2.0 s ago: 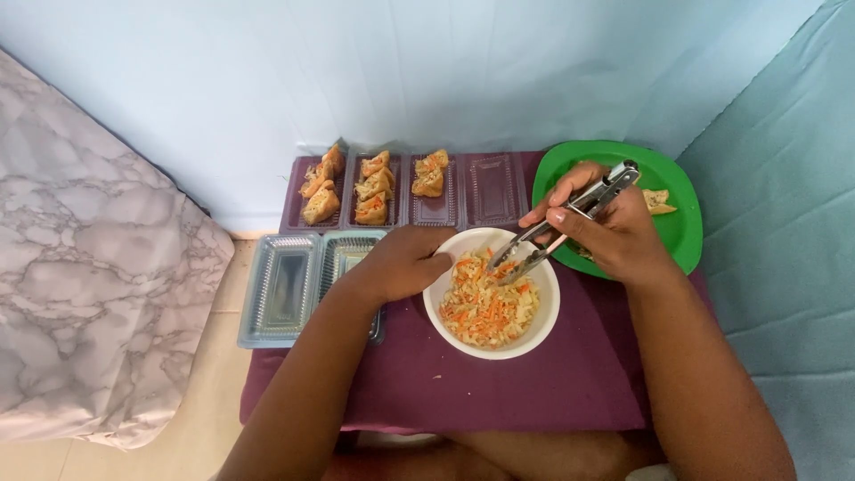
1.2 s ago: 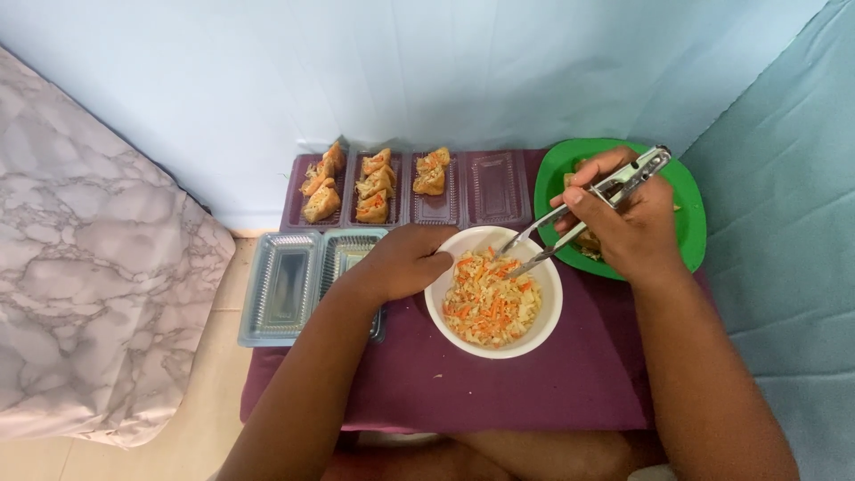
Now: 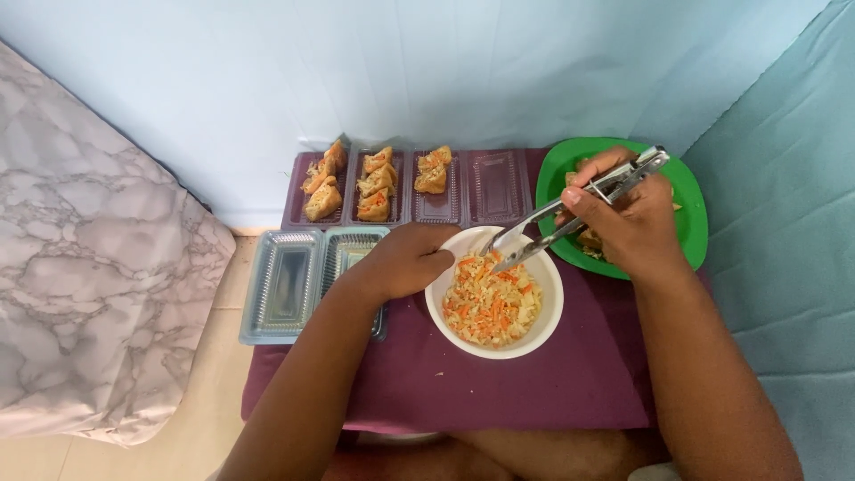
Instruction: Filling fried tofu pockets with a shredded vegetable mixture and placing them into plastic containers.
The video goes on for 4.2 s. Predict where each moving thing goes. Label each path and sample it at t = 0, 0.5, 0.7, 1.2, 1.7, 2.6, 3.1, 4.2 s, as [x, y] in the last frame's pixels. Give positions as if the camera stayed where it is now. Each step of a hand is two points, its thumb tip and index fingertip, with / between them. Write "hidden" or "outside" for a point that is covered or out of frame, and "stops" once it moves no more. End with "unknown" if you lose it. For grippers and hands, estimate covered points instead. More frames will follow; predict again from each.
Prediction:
metal tongs: [580, 207] [553, 224] [524, 250] [519, 259] [527, 252] [528, 264] [528, 283] [539, 281]
left hand: [442, 257]/[471, 236] [448, 257]/[475, 242] [453, 249]/[464, 237] [455, 244]/[458, 246] [452, 241]/[453, 254] [453, 242]/[449, 258] stops
right hand: [557, 190]/[570, 184] [528, 216]/[540, 202] [508, 260]/[513, 248] [506, 273]/[505, 259] [513, 258]/[514, 245] [506, 275]/[504, 269] [513, 303]/[511, 296] [514, 309]/[526, 281]

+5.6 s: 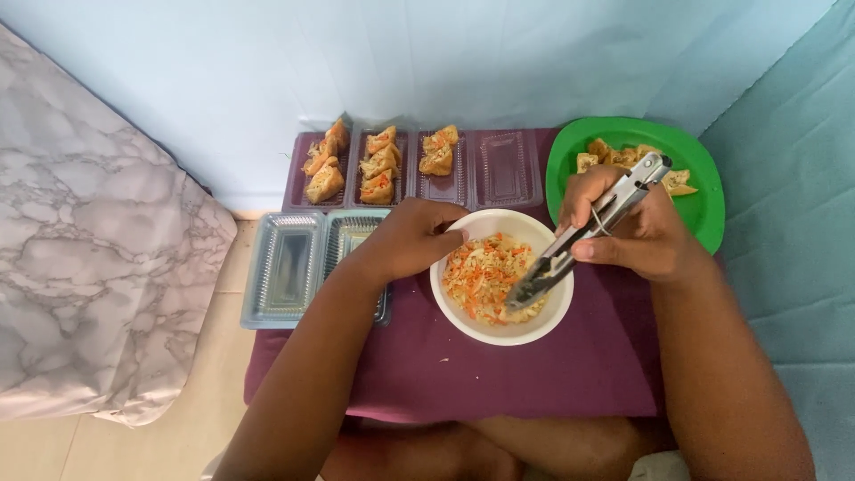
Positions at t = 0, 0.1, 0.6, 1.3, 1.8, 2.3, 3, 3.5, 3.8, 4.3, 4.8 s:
metal tongs: [588, 230] [576, 245] [570, 239] [568, 216] [571, 208] [540, 237] [539, 232] [545, 219] [552, 210] [538, 224] [543, 233]
right hand: [566, 253]/[574, 229] [553, 269]/[559, 251] [556, 263]/[555, 242] [554, 237]/[547, 202] [558, 223]/[549, 174] [528, 259]/[525, 228] [519, 258]/[523, 228] [523, 238]/[528, 212] [539, 217]/[547, 192] [521, 241]/[523, 215] [519, 243]/[524, 228]

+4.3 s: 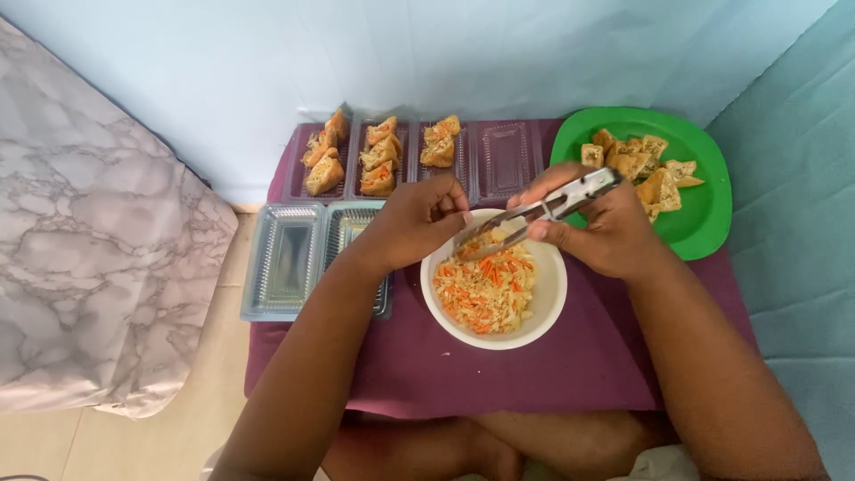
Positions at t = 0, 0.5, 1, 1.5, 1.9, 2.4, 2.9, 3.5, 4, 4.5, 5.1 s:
metal tongs: [538, 214] [543, 224] [543, 208] [557, 202] [553, 220] [561, 211] [532, 238] [551, 227] [541, 235] [541, 220] [546, 221]
left hand: [460, 220]/[462, 214] [465, 225]/[463, 229] [465, 223]/[463, 230] [466, 222]/[457, 230] stops
right hand: [521, 232]/[523, 204] [518, 234]/[524, 218] [527, 212]/[529, 198] [542, 195]/[543, 185] [526, 219]/[534, 208] [541, 206]/[542, 191] [524, 242]/[528, 217] [536, 231]/[543, 222] [526, 239]/[536, 238] [528, 229]/[541, 222] [539, 224]/[542, 216]

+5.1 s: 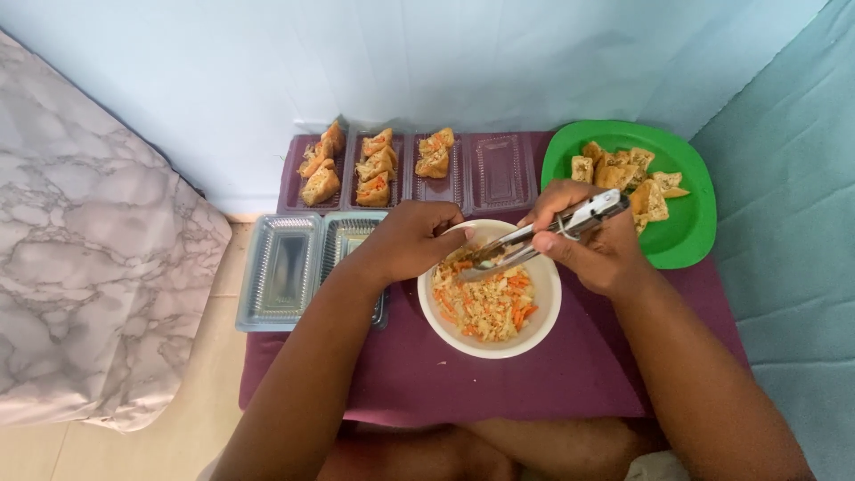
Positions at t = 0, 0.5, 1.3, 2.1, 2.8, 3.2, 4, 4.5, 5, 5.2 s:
metal tongs: [540, 235] [558, 254] [551, 236] [570, 236] [557, 245] [537, 250] [585, 205] [564, 229] [563, 226] [582, 211]
right hand: [533, 239]/[536, 231] [548, 251]/[557, 250] [534, 232]/[544, 233] [568, 228]/[575, 218] [546, 243]/[549, 232] [530, 246]/[535, 242] [626, 178]/[610, 177] [557, 218]/[562, 212] [566, 212]/[571, 215] [608, 189]/[600, 188]

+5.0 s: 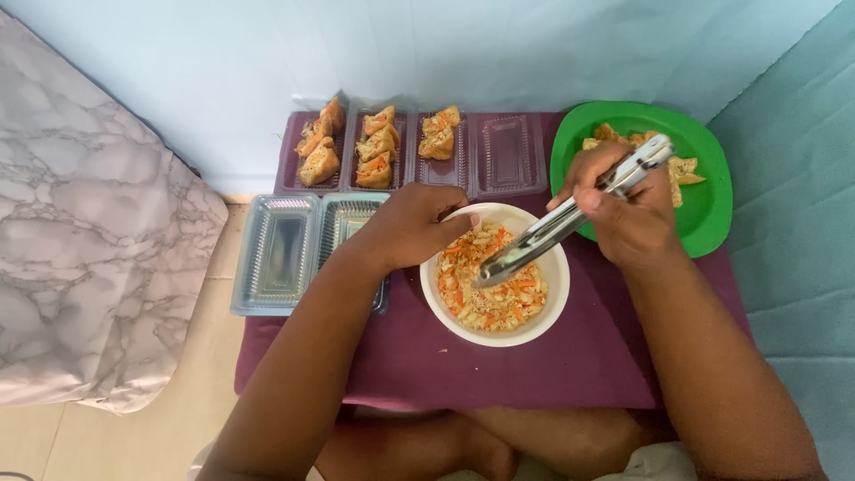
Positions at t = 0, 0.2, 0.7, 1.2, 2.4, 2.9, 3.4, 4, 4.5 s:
metal tongs: [574, 210] [596, 194] [551, 237] [552, 232] [562, 212] [585, 202] [583, 204] [552, 218] [551, 218]
right hand: [578, 195]/[583, 198] [624, 171]/[615, 170] [540, 234]/[552, 231] [537, 233]/[549, 230] [570, 199]/[577, 195] [579, 191]/[582, 186] [569, 199]/[573, 193] [537, 220]/[545, 212] [540, 213]/[543, 209]

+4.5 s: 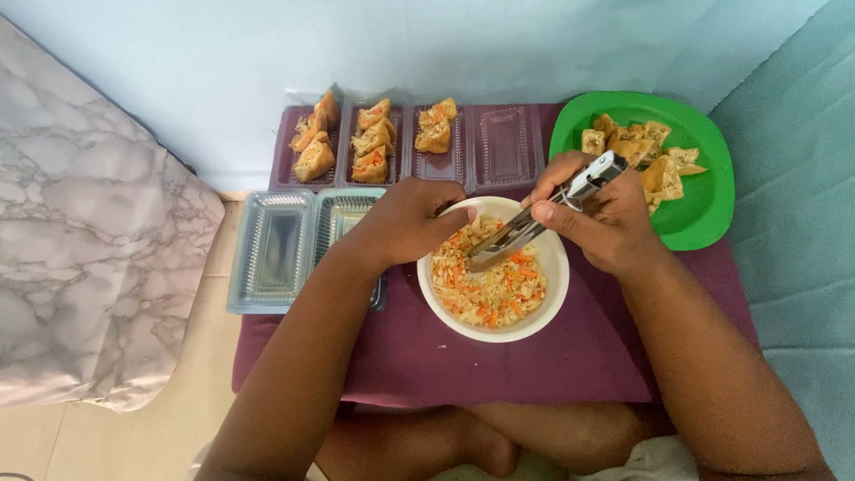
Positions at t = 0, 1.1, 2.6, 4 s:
metal tongs: [548, 211] [578, 200] [560, 204] [567, 201]
right hand: [536, 207]/[540, 203] [565, 186]/[570, 182] [542, 203]/[549, 206] [553, 191]/[561, 197]

